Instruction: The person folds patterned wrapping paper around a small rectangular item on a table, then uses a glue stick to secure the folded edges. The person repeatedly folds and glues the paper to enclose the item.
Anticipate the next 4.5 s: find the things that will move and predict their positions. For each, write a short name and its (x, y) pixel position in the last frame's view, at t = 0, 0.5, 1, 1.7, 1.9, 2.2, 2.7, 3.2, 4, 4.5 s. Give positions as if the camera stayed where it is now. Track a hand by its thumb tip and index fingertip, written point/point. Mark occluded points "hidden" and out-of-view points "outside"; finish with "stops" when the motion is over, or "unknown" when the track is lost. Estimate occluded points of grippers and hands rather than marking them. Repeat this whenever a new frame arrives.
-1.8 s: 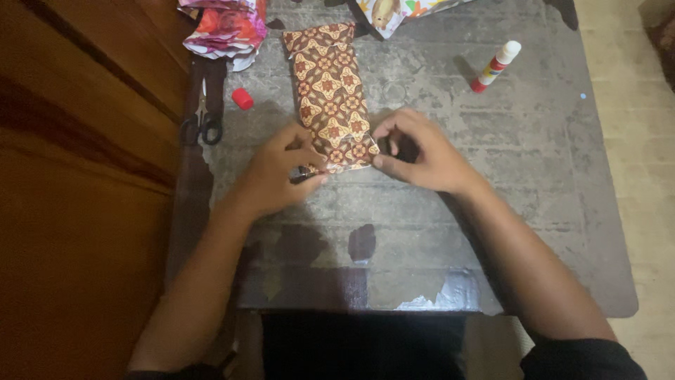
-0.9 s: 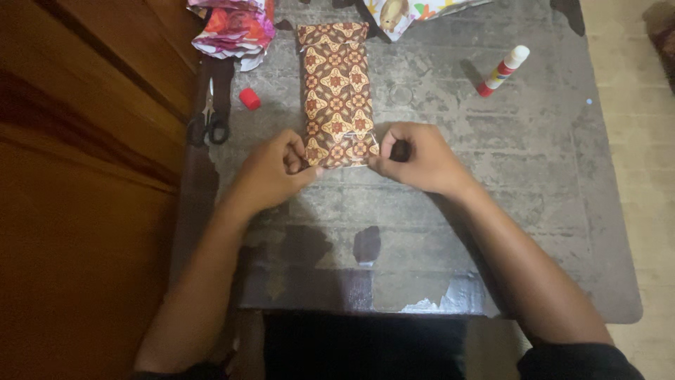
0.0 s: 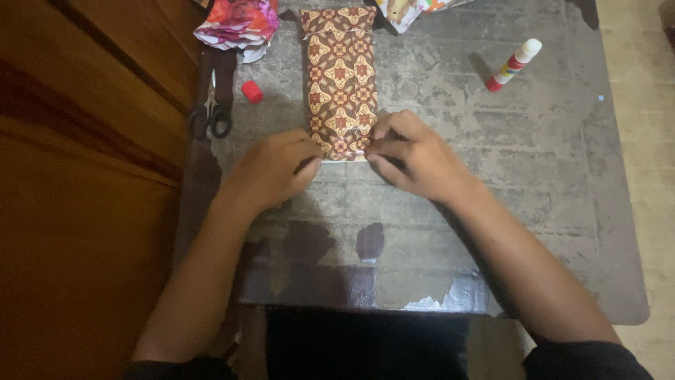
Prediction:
left hand: (317, 163)/(318, 152) (310, 165)/(320, 153) (309, 167)/(304, 153) (313, 165)/(301, 135) (309, 161)/(323, 143) (316, 166)/(347, 161) stops
right hand: (373, 163)/(371, 152) (386, 161)/(377, 150) (383, 153)/(390, 145) (380, 152)/(391, 135) (378, 151)/(390, 128) (379, 147)/(387, 128) (383, 147)/(389, 142) (388, 151)/(402, 151) (390, 158)/(381, 143) (374, 193)/(375, 157)

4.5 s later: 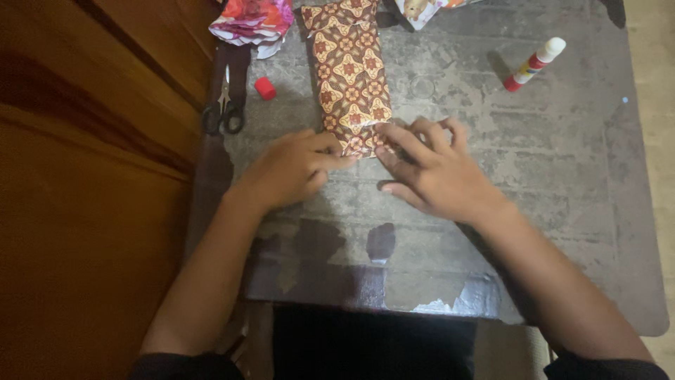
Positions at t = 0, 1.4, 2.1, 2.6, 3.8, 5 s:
brown patterned paper-wrapped package: (350, 78) (352, 84) (359, 80) (361, 80) (364, 83) (356, 86)
left hand: (323, 174)/(355, 164) (335, 169)/(333, 156) (336, 167)/(342, 156) (345, 152)/(344, 152) (352, 166)/(353, 162) (344, 159)/(337, 151)
right hand: (382, 193)/(384, 156) (395, 156)/(392, 146) (415, 152)/(404, 140) (393, 154)/(388, 141) (394, 164)/(390, 153) (400, 154)/(403, 145)

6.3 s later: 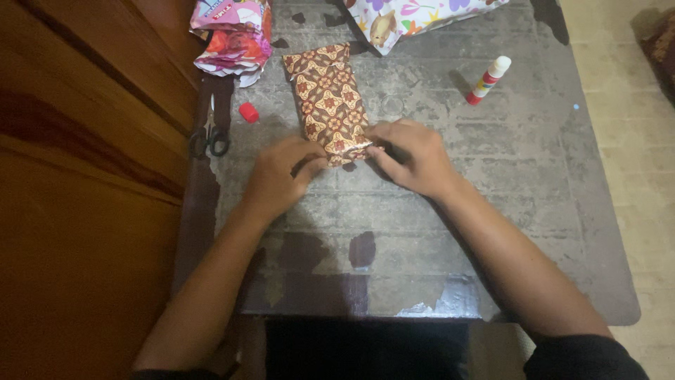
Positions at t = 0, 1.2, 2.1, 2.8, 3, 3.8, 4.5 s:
left hand: (324, 165)/(320, 154) (325, 161)/(325, 151) (308, 169)/(317, 157) (303, 168)/(320, 154) (305, 167)/(323, 153) (316, 192)/(323, 149) (322, 167)/(332, 146)
right hand: (373, 153)/(368, 137) (358, 163)/(358, 147) (369, 165)/(366, 147) (370, 153)/(366, 145) (371, 151)/(367, 145) (370, 163)/(368, 143) (375, 155)/(371, 143)

